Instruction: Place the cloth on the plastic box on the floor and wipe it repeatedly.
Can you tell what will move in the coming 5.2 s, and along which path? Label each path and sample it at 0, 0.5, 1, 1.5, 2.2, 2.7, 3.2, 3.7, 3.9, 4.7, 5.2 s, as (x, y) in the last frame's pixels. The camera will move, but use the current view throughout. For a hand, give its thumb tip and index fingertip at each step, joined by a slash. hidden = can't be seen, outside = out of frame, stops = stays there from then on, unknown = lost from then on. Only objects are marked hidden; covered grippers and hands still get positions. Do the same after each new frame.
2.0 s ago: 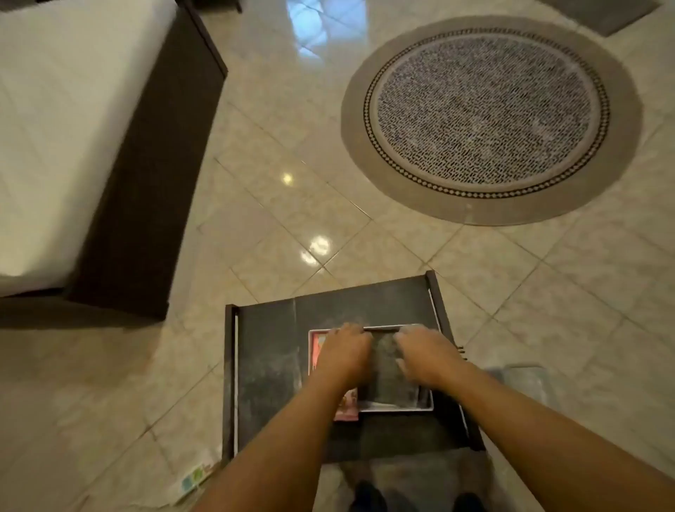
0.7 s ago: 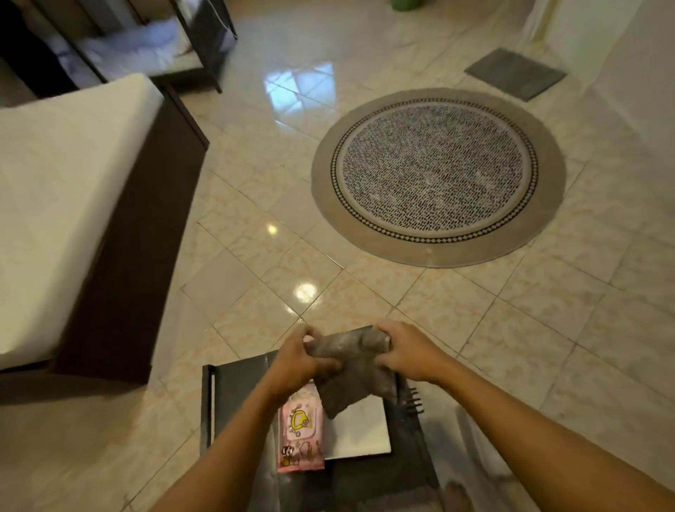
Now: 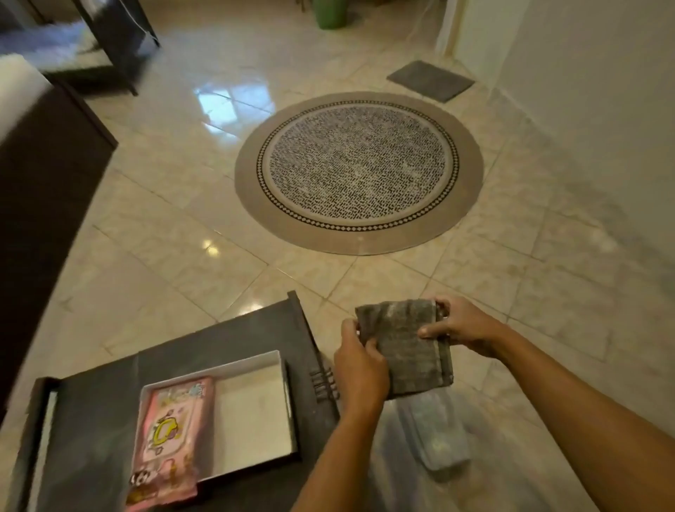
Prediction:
folded grey cloth: (405, 346) (437, 419) (440, 452) (424, 426) (415, 418) (420, 427) (408, 426) (412, 419) (409, 435) (409, 444) (413, 448)
lidded translucent plastic box: (433, 428) (433, 428) (433, 428) (433, 428) (418, 419) (419, 418) (417, 418) (416, 417) stops
left hand: (368, 337)/(369, 325) (406, 410)/(409, 402) (424, 420)/(431, 408) (445, 422)/(432, 391) (435, 410)/(426, 383) (442, 419)/(431, 391) (430, 417)/(416, 389) (434, 410)/(422, 383) (433, 423)/(418, 394) (436, 434)/(419, 403) (437, 443)/(425, 411)
right hand: (417, 336)/(416, 317) (446, 408)/(445, 392) (468, 404)/(458, 391) (451, 417)/(437, 396) (444, 416)/(429, 384) (443, 417)/(428, 385) (442, 416)/(427, 378) (442, 416)/(426, 379) (440, 416)/(425, 380) (438, 422)/(422, 383) (438, 424)/(422, 383)

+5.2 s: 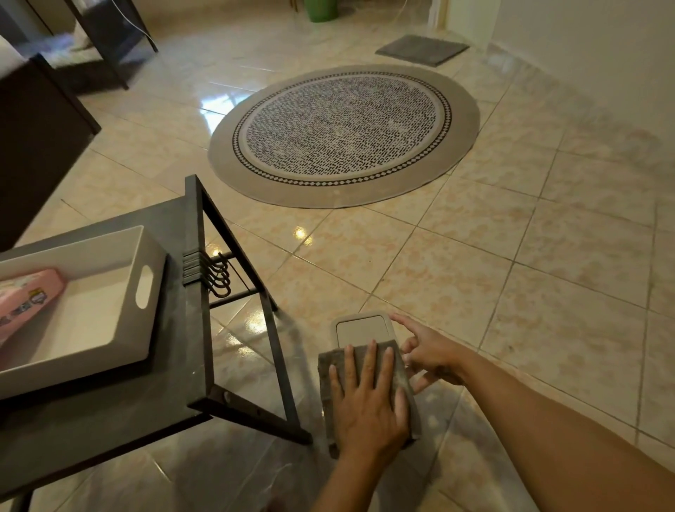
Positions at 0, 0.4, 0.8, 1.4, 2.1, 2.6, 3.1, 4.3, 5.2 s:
folded grey cloth: (367, 396) (356, 368) (350, 371) (344, 364) (353, 377) (344, 355) (334, 368) (357, 362) (353, 369)
lidded translucent plastic box: (374, 366) (372, 366) (371, 369) (364, 355) (364, 354) (357, 351) (357, 339) (346, 358) (348, 356)
left hand: (401, 388)/(386, 347) (386, 355)/(369, 319) (373, 350)/(351, 317) (364, 346)/(341, 314) (382, 359)/(362, 323) (373, 332)/(354, 300) (371, 366)/(371, 331) (391, 340)/(372, 306) (387, 346)/(366, 314)
right hand: (405, 365)/(386, 315) (406, 365)/(386, 315) (403, 368)/(385, 315) (400, 354)/(380, 304) (401, 354)/(380, 305) (398, 357)/(381, 308) (408, 308)/(404, 284) (403, 344)/(380, 308) (405, 345)/(382, 307)

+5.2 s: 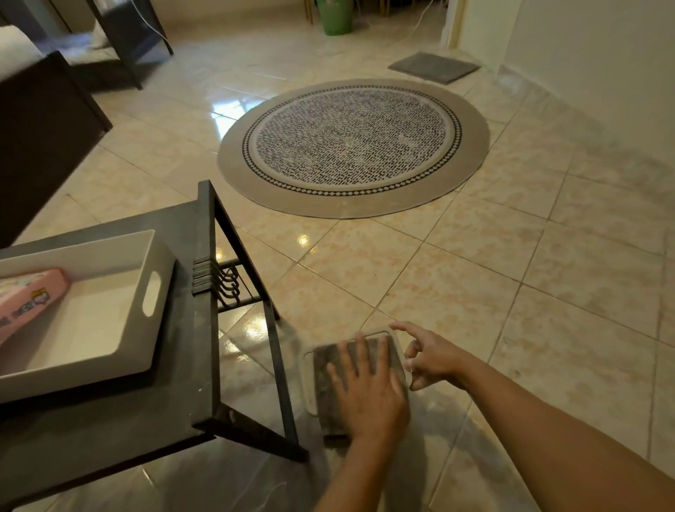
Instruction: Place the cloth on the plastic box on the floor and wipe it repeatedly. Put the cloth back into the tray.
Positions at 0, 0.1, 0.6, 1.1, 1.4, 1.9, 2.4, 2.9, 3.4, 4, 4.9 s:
folded grey cloth: (359, 389) (351, 373) (335, 380) (347, 370) (346, 374) (358, 368) (357, 369) (356, 353) (365, 381) (356, 350) (68, 233)
lidded translucent plastic box: (354, 374) (356, 368) (360, 365) (366, 362) (363, 363) (371, 370) (374, 357) (371, 358) (372, 356) (371, 364) (313, 440)
left hand: (394, 366)/(375, 331) (381, 348)/(363, 316) (360, 360)/(340, 327) (379, 358)/(363, 324) (368, 364)/(359, 330) (381, 351)/(365, 322) (390, 369)/(385, 329) (384, 335)/(368, 303) (394, 363)/(369, 327) (343, 334)/(312, 339) (0, 239)/outside
right hand: (413, 365)/(390, 324) (412, 366)/(389, 326) (410, 361)/(395, 320) (409, 394)/(431, 356) (396, 337)/(378, 319) (414, 363)/(388, 331) (410, 359)/(391, 316) (411, 359)/(387, 314) (409, 360)/(386, 314) (408, 360)/(388, 316) (128, 246)/(90, 119)

